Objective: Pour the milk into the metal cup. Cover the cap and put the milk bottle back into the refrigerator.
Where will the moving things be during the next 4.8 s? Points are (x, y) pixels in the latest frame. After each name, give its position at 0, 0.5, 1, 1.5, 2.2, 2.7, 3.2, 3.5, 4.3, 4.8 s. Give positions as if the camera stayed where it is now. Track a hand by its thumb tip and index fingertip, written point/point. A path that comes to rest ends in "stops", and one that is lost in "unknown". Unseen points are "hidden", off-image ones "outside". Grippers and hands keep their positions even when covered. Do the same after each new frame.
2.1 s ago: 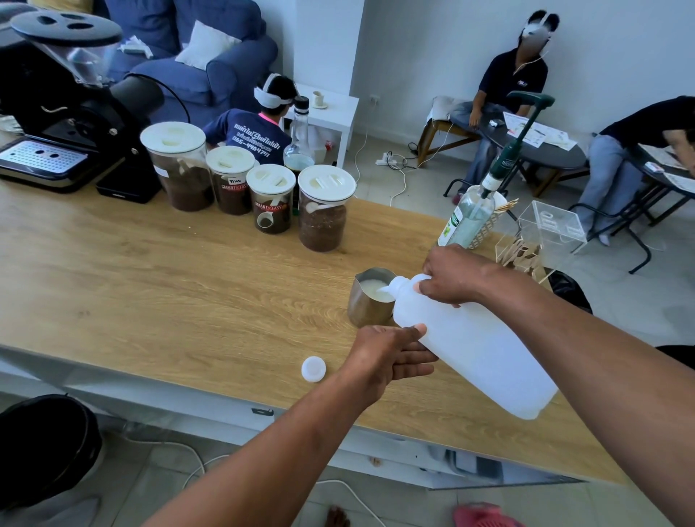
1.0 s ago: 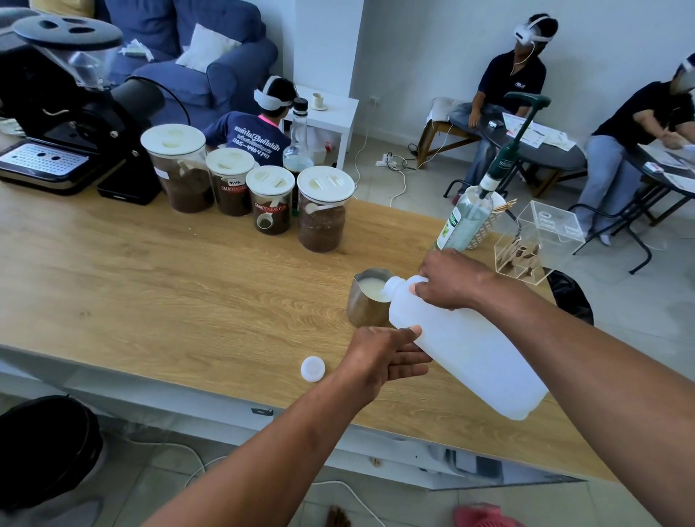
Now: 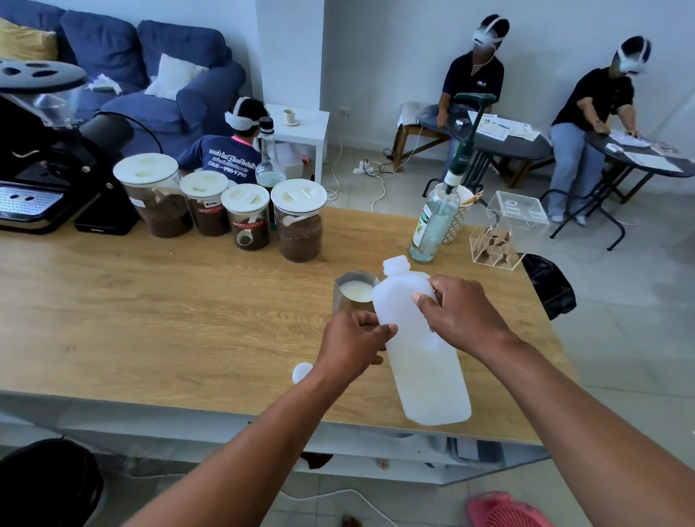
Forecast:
white plastic milk bottle: (421, 344) (415, 326) (422, 331) (421, 334) (423, 335) (423, 337) (422, 336) (421, 337) (423, 335) (424, 331)
white bottle cap: (302, 373) (302, 373) (302, 373) (308, 377) (431, 265) (455, 286) (449, 288) (449, 293) (448, 289) (456, 280)
left hand: (391, 325)/(389, 326) (397, 324)/(395, 309) (403, 339)/(398, 316) (319, 387)/(308, 346) (439, 277)/(433, 254) (470, 298)/(440, 267) (460, 299)/(451, 267) (454, 315)/(465, 262) (456, 306)/(445, 265) (366, 340)/(369, 343)
right hand: (417, 293)/(439, 310) (433, 312)/(447, 324) (442, 331)/(447, 331) (442, 334)/(448, 337) (445, 332)/(449, 323) (448, 333)/(451, 326) (445, 332)/(453, 317) (445, 332)/(449, 321) (445, 330)/(452, 317) (451, 324)/(450, 323)

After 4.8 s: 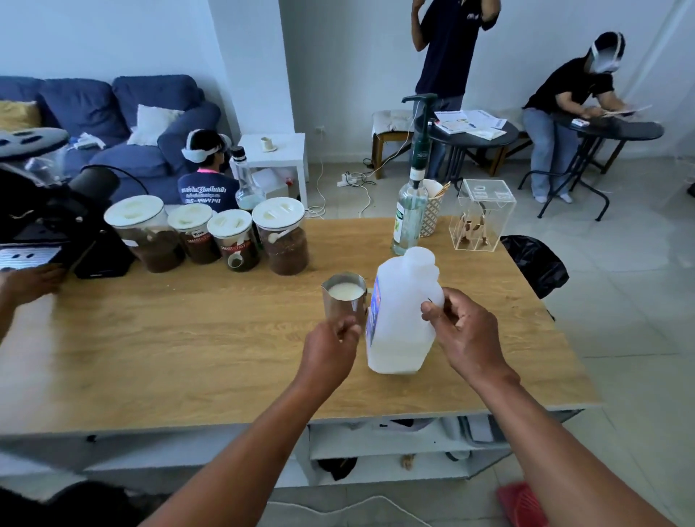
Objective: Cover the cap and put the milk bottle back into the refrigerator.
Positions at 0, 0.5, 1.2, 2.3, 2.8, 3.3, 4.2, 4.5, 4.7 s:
white plastic milk bottle: (403, 313) (338, 290) outside hidden hidden hidden hidden hidden hidden
white bottle cap: (419, 260) (341, 223) outside hidden hidden hidden hidden hidden hidden
left hand: (353, 331)/(358, 334) (308, 346)/(328, 345) outside unknown
right hand: (426, 302)/(425, 301) (373, 271)/(362, 265) outside/(85, 522) unknown

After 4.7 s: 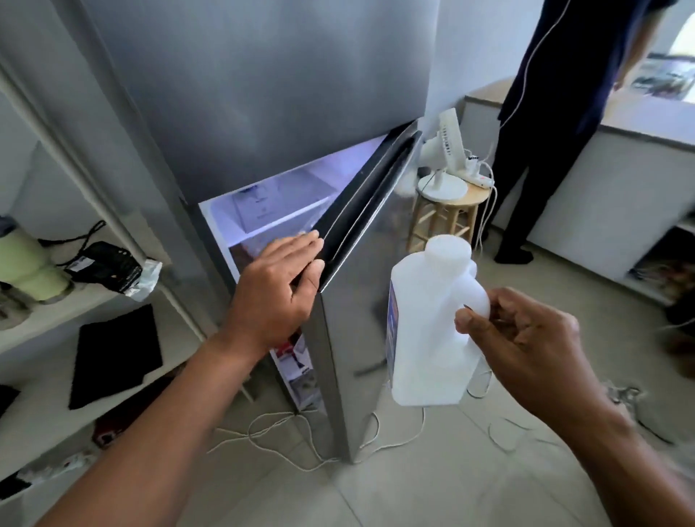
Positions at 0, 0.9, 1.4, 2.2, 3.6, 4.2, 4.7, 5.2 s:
white plastic milk bottle: (434, 324) outside outside (513, 393) (458, 388) (483, 395) stops
white bottle cap: (447, 251) outside outside (517, 383) (473, 379) hidden hidden hidden
gray lower refrigerator door: (364, 304) (481, 315) (506, 306) (487, 300) (487, 300) (487, 300) (487, 300) (494, 293)
left hand: (312, 262)/(315, 242) (624, 281)/(637, 252) outside (458, 423)/(458, 443) (446, 387)/(447, 391) (462, 399)/(460, 374) (532, 303)/(537, 256) (605, 213)/(603, 176)
right hand: (461, 317)/(469, 326) outside outside (513, 428)/(521, 433) (466, 404)/(471, 408) (488, 408)/(497, 394) (592, 340)/(616, 305) (678, 247)/outside

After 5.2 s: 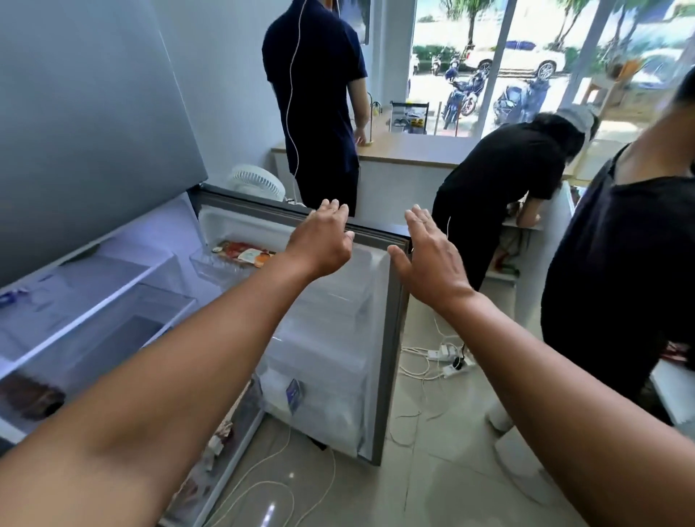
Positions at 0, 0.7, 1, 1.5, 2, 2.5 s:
gray lower refrigerator door: (309, 321) (305, 327) (288, 344) (202, 376) (142, 383) (143, 362)
left hand: (349, 233)/(341, 205) (336, 245)/(324, 236) (293, 271)/(281, 249) (144, 357)/(147, 323) outside outside
right hand: (393, 246)/(410, 209) (389, 254)/(383, 253) (337, 283)/(325, 275) (193, 334)/(182, 326) (47, 360)/(42, 345) (31, 354)/outside

